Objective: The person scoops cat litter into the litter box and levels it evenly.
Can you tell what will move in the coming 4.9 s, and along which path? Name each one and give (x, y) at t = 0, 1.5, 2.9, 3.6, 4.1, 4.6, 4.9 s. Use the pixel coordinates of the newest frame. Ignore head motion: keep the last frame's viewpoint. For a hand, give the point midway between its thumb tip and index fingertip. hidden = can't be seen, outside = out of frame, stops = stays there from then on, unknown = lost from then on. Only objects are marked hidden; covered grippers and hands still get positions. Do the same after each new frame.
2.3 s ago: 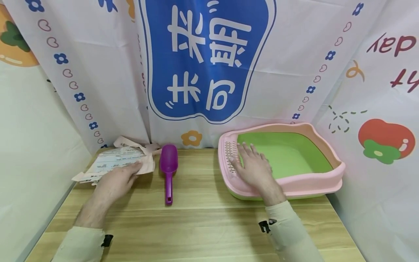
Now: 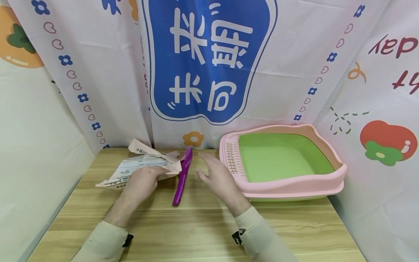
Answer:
pale pink cat litter bag: (140, 167) (140, 167) (143, 167) (144, 168) (145, 168) (151, 165) (151, 166)
white bag clip: hidden hidden hidden (134, 179) (138, 177) (143, 174) (143, 174)
left hand: (159, 173) (159, 171) (146, 177) (131, 179) (131, 176) (132, 171) (129, 172)
right hand: (192, 162) (171, 172) (169, 171) (171, 171) (172, 171) (176, 170) (176, 170)

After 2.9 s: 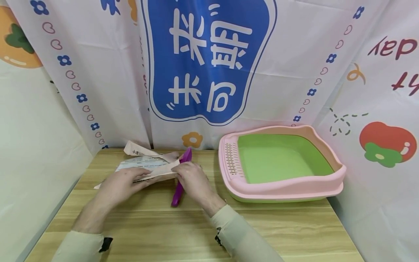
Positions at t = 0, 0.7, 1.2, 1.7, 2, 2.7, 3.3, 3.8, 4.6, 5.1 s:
white bag clip: hidden (133, 180) (137, 178) (142, 175) (142, 175) (138, 175) (136, 178) (143, 180) (152, 201) (153, 214)
left hand: (145, 178) (129, 180) (129, 177) (130, 172) (128, 173) (128, 173) (130, 176) (138, 182) (150, 202) (149, 218)

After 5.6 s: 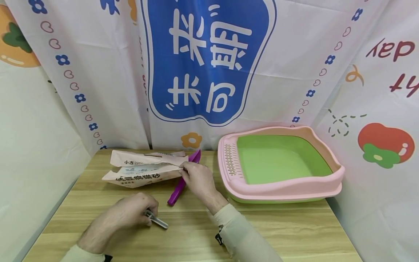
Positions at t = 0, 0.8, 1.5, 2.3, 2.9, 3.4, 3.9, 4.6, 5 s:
left hand: (146, 222) (145, 226) (154, 220) (153, 188) (144, 175) (142, 176) stops
right hand: (174, 170) (174, 170) (174, 170) (174, 170) (173, 169) (173, 168) (175, 162) (175, 159) (174, 157)

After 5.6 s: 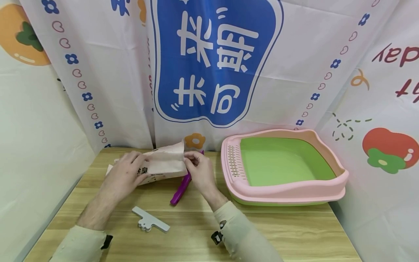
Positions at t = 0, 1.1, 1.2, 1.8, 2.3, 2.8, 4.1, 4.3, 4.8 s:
pale pink cat litter bag: (149, 166) (155, 167) (155, 167) (157, 166) (160, 166) (160, 167) (156, 170) (156, 170) (153, 166)
left hand: (144, 167) (142, 169) (143, 168) (147, 162) (151, 163) (151, 166) (148, 168) (146, 165) (137, 150)

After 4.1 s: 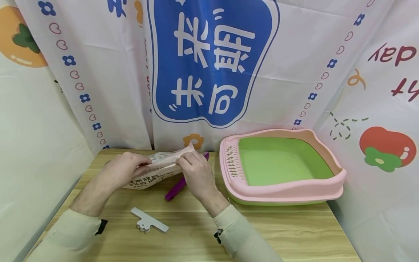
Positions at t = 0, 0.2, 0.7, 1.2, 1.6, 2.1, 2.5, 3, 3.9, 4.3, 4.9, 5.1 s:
pale pink cat litter bag: (155, 170) (154, 170) (151, 167) (144, 168) (143, 167) stops
purple plastic scoop: (188, 176) (188, 176) (188, 176) (188, 176) (188, 176) (188, 176) (188, 176) (181, 167) (184, 173) (186, 174) (189, 173) (189, 172)
left hand: (146, 168) (144, 166) (135, 151) (120, 146) (120, 146) (120, 142) (117, 140) (116, 139) (117, 141) (119, 141) stops
right hand: (173, 162) (172, 163) (174, 164) (177, 161) (182, 157) (179, 166) (177, 180) (162, 186) (172, 192) (177, 197) (180, 194) (182, 191)

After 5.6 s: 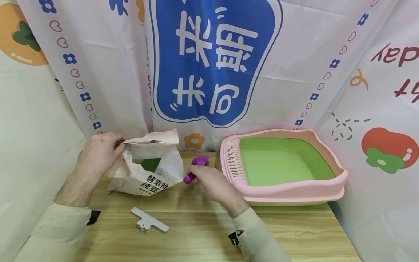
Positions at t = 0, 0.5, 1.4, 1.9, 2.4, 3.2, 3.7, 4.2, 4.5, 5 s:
pale pink cat litter bag: (146, 165) (146, 165) (148, 168) (151, 170) (157, 167) (159, 169) (160, 169) (158, 166) (159, 165) (166, 169)
purple plastic scoop: (196, 169) (199, 161) (207, 153) (210, 159) (207, 159) (187, 163) (186, 163) (188, 165) (193, 164) (191, 170)
left hand: (122, 143) (122, 143) (127, 145) (133, 145) (142, 144) (149, 149) (149, 149) (142, 144) (142, 144) (158, 154)
right hand: (184, 177) (190, 163) (201, 148) (206, 142) (209, 140) (192, 155) (187, 158) (187, 158) (191, 157) (190, 162)

